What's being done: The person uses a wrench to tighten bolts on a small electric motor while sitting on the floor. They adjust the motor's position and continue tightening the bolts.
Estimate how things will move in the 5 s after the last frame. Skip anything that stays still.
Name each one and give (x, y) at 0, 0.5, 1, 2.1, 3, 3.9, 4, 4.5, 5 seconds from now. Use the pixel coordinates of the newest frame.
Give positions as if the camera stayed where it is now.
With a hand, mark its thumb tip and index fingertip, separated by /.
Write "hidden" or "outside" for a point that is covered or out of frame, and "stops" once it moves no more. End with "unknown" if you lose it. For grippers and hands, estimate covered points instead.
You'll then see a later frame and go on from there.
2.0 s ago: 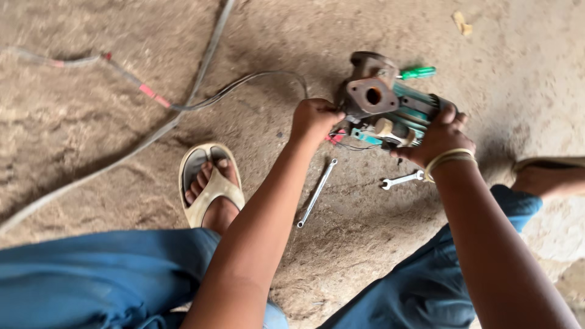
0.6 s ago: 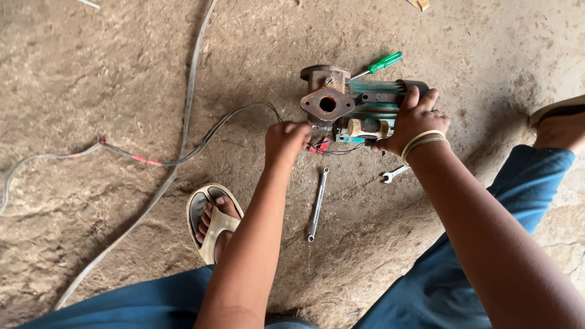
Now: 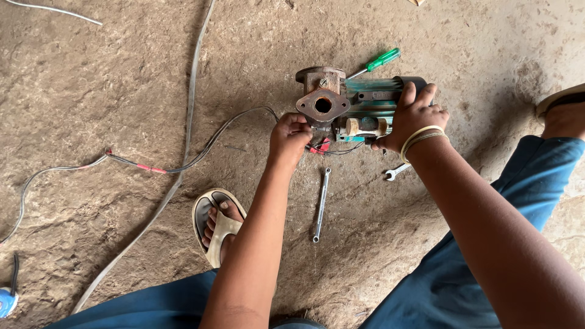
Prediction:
teal electric pump motor: (358, 104) (358, 103) (357, 103) (354, 104) (353, 102) (343, 108) (346, 107) (347, 102) (342, 101)
left hand: (310, 131)/(307, 119) (302, 125)/(304, 133) (307, 123)/(306, 132) (304, 125)/(305, 133) (307, 127)/(306, 126) (300, 130)/(299, 128) (298, 130)/(297, 129) (299, 127)/(299, 128) (296, 121)/(296, 122)
right hand: (372, 149)/(416, 83) (371, 148)/(416, 81) (369, 149)/(416, 81) (366, 148)/(413, 82) (365, 149)/(412, 82) (407, 147)/(412, 68) (404, 150)/(414, 69) (403, 148)/(414, 71) (401, 147)/(418, 73)

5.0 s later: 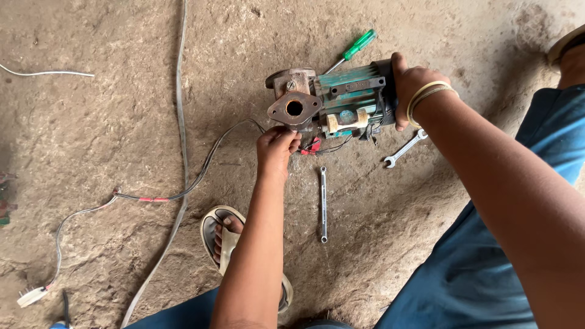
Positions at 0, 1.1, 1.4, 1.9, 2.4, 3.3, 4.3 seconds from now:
teal electric pump motor: (332, 101) (329, 100) (329, 100) (327, 103) (325, 108) (323, 112) (329, 114)
left hand: (292, 131)/(293, 132) (291, 131)/(291, 135) (290, 133)/(292, 137) (291, 134)/(292, 136) (291, 140)/(290, 145) (287, 147)/(287, 150) (292, 148)/(290, 150)
right hand: (401, 131)/(400, 52) (397, 132)/(397, 52) (397, 132)/(395, 53) (397, 131)/(393, 54) (394, 133)/(384, 57) (394, 138)/(384, 68) (399, 141)/(392, 70)

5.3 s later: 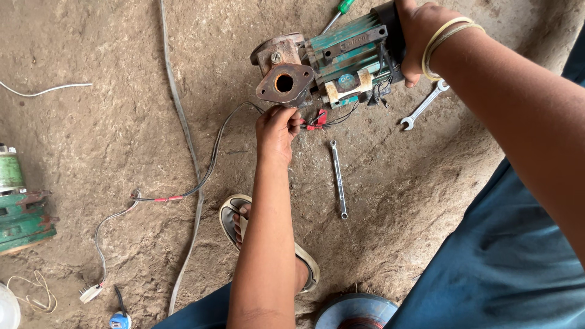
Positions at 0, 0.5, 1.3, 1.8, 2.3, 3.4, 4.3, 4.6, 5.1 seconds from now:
teal electric pump motor: (330, 62) (329, 62) (330, 61) (334, 52) (340, 52) (340, 48) (346, 49) (342, 46) (345, 52)
long silver ring wrench: (338, 179) (338, 179) (338, 179) (338, 179) (326, 173) (291, 147) (288, 143) (291, 144) (269, 145)
left hand: (291, 106)/(291, 110) (290, 107)/(290, 110) (291, 102)/(291, 105) (337, 151)/(329, 156) (331, 155)/(324, 155) (297, 123)/(301, 115) (301, 100)/(302, 89) (306, 112)/(296, 91) (292, 111)/(282, 96)
right hand: (415, 84)/(403, 3) (414, 84)/outside (415, 84)/outside (417, 84)/(412, 9) (420, 86)/outside (418, 80)/outside (424, 81)/outside (423, 79)/outside (421, 81)/outside

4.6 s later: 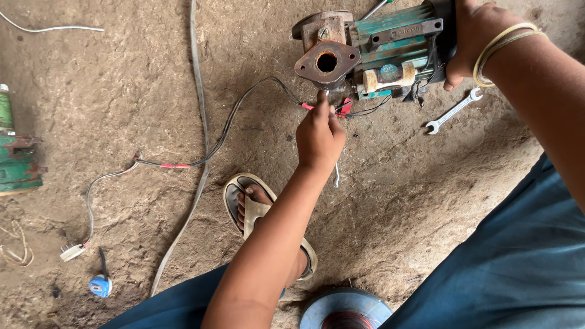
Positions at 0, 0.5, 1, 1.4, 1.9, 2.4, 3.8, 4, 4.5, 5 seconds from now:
long silver ring wrench: (333, 139) (316, 139) (319, 140) (316, 137) (324, 138) (327, 129) (326, 140) (329, 134) (326, 137) (328, 142)
left hand: (331, 113)/(323, 90) (317, 110)/(309, 94) (327, 105)/(324, 95) (330, 102)/(334, 96) (328, 105)/(331, 105) (330, 121)/(318, 91) (326, 106)/(324, 98) (331, 116)/(316, 93) (331, 114)/(323, 95) (332, 111)/(325, 93)
right hand: (452, 90)/(462, 8) (451, 91)/outside (452, 93)/outside (453, 92)/(463, 2) (453, 92)/(464, 1) (451, 89)/outside (451, 86)/outside (451, 86)/outside (450, 84)/outside (453, 85)/outside

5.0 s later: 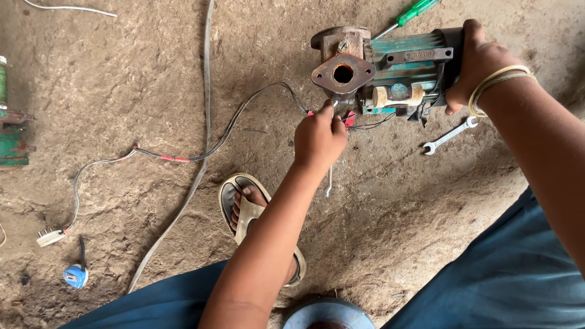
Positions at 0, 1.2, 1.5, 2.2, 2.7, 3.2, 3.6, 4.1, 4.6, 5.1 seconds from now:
long silver ring wrench: (332, 150) (322, 140) (325, 142) (331, 145) (327, 149) (331, 137) (320, 145) (327, 145) (333, 148) (333, 151)
left hand: (337, 121)/(332, 103) (336, 113)/(331, 118) (335, 118)/(335, 118) (338, 115)/(336, 120) (334, 124)/(326, 105) (337, 122)/(329, 103) (329, 119)/(328, 115) (338, 117)/(335, 115) (337, 119)/(333, 113) (338, 126)/(326, 111)
right hand: (453, 112)/(475, 23) (457, 109)/(480, 27) (456, 111)/(480, 25) (457, 113)/(485, 21) (452, 110)/(474, 25) (457, 107)/(482, 16) (459, 108)/(482, 13) (454, 112)/(480, 20) (455, 112)/(478, 20) (454, 104)/(469, 24)

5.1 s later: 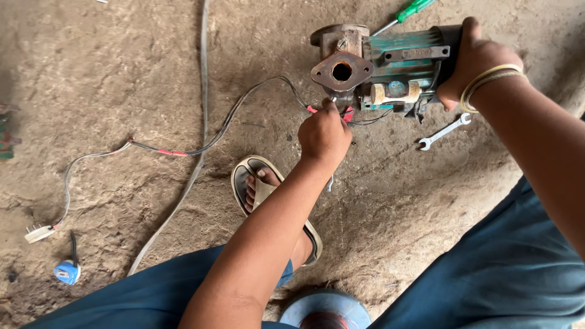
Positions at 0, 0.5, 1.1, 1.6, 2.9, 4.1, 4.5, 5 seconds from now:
teal electric pump motor: (386, 68) (412, 81) (408, 94) (412, 85) (422, 138) (426, 110) (426, 110) (406, 132)
long silver ring wrench: (332, 145) (354, 153) (332, 61) (313, 75) (328, 198) (430, 189) (457, 217) (432, 221)
left hand: (338, 120)/(326, 104) (361, 133)/(350, 110) (362, 44)/(338, 41) (333, 60)/(320, 79) (395, 163)/(375, 151) (453, 183)/(441, 163) (454, 195)/(436, 143) (416, 173)/(421, 125)
right hand: (457, 107)/(480, 26) (475, 122)/(511, 32) (459, 113)/(507, 55) (462, 113)/(511, 42) (510, 72)/(513, 79) (443, 233)/(434, 206) (458, 200)/(439, 196) (437, 191)/(425, 178)

